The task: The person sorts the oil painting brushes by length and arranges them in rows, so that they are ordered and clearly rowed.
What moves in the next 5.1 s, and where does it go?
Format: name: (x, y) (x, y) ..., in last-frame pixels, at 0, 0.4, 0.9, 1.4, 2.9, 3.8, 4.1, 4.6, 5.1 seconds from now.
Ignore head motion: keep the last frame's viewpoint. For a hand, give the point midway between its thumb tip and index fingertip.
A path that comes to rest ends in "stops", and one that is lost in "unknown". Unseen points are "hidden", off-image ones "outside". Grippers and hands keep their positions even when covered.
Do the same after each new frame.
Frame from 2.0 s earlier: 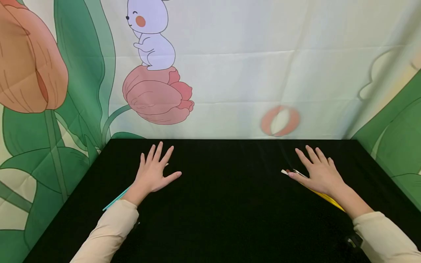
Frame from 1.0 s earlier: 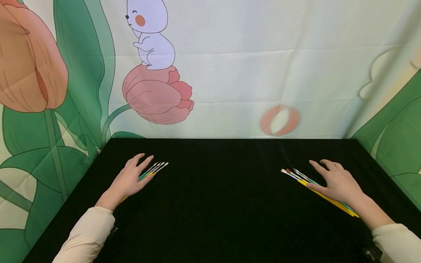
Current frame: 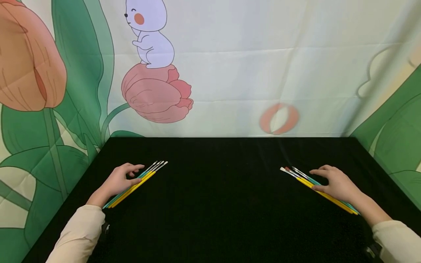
teal paintbrush: (130, 183) (130, 183) (131, 184) (132, 183) (132, 179) (139, 173) (142, 171) (151, 167) (163, 162)
teal paintbrush: (326, 188) (326, 188) (327, 189) (327, 189) (331, 183) (326, 181) (320, 179) (307, 173) (297, 170)
left hand: (148, 169) (148, 171) (147, 173) (145, 173) (146, 167) (153, 161) (155, 158) (163, 152) (173, 148)
right hand: (303, 176) (304, 177) (308, 178) (309, 179) (311, 171) (302, 165) (298, 163) (291, 160) (283, 156)

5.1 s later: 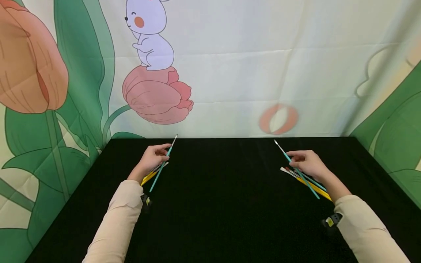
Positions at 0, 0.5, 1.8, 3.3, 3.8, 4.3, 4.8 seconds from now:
teal paintbrush: (164, 163) (173, 160) (200, 156) (210, 161) stops
teal paintbrush: (297, 169) (289, 166) (280, 166) (255, 165) (246, 164) (240, 161) (241, 162)
left hand: (174, 149) (182, 146) (206, 144) (214, 150) stops
right hand: (282, 156) (276, 154) (268, 154) (246, 154) (239, 154) (234, 151) (236, 152)

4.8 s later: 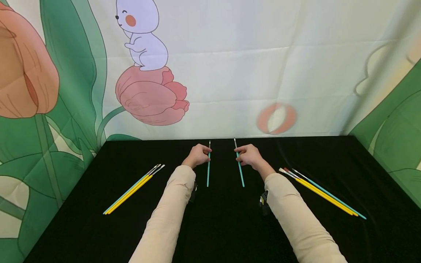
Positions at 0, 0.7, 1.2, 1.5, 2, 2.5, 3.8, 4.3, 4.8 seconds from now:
left hand: (211, 153) (211, 153) (212, 152) (212, 153) (211, 151) (210, 150) (199, 158) (191, 162) (183, 167)
right hand: (234, 153) (235, 154) (236, 153) (237, 152) (241, 154) (246, 153) (264, 157) (272, 160) (279, 164)

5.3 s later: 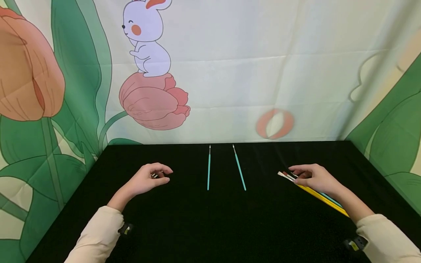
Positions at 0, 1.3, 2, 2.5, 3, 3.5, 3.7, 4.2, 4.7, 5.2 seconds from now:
teal paintbrush: (132, 192) (132, 192) (132, 192) (132, 192) (132, 192) (131, 191) (130, 191) (127, 188) (129, 186) (133, 183)
teal paintbrush: (328, 197) (328, 197) (328, 197) (328, 197) (327, 196) (328, 197) (328, 197) (328, 193) (327, 188) (325, 188)
left hand: (174, 172) (148, 179) (144, 184) (143, 187) (142, 187) (142, 187) (142, 185) (139, 183) (140, 181) (145, 175)
right hand: (285, 172) (300, 181) (305, 184) (306, 185) (306, 186) (307, 186) (307, 186) (307, 183) (307, 177) (305, 176)

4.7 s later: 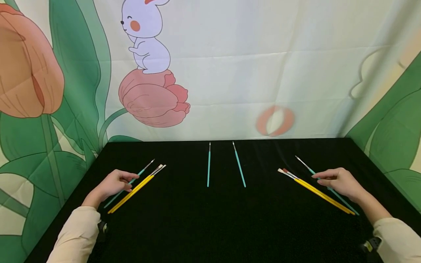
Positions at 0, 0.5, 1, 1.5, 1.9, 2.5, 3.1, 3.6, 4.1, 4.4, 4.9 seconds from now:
teal paintbrush: (130, 183) (133, 180) (139, 177) (144, 176) (149, 174) (155, 172) (165, 168) (174, 163) (180, 160) (184, 158) (190, 157)
teal paintbrush: (326, 185) (324, 185) (320, 186) (316, 185) (311, 185) (304, 183) (299, 182) (296, 183) (295, 183) stops
left hand: (141, 178) (145, 172) (149, 171) (155, 169) (159, 168) (164, 166) (173, 162) (181, 157) (186, 155) (189, 153) (195, 151)
right hand: (307, 174) (305, 173) (302, 174) (299, 173) (295, 172) (289, 171) (284, 170) (281, 171) (280, 171) stops

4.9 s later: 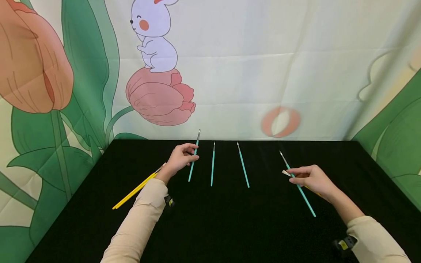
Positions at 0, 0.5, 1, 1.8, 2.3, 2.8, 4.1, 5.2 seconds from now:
teal paintbrush: (195, 156) (200, 157) (209, 157) (222, 158) (226, 158) (229, 162) stops
teal paintbrush: (297, 184) (297, 184) (294, 185) (294, 185) (292, 183) (287, 178) (264, 163) (254, 164)
left hand: (199, 150) (205, 151) (213, 152) (224, 153) (229, 154) (231, 158) stops
right hand: (283, 171) (282, 172) (280, 173) (279, 172) (278, 171) (274, 166) (256, 153) (247, 156)

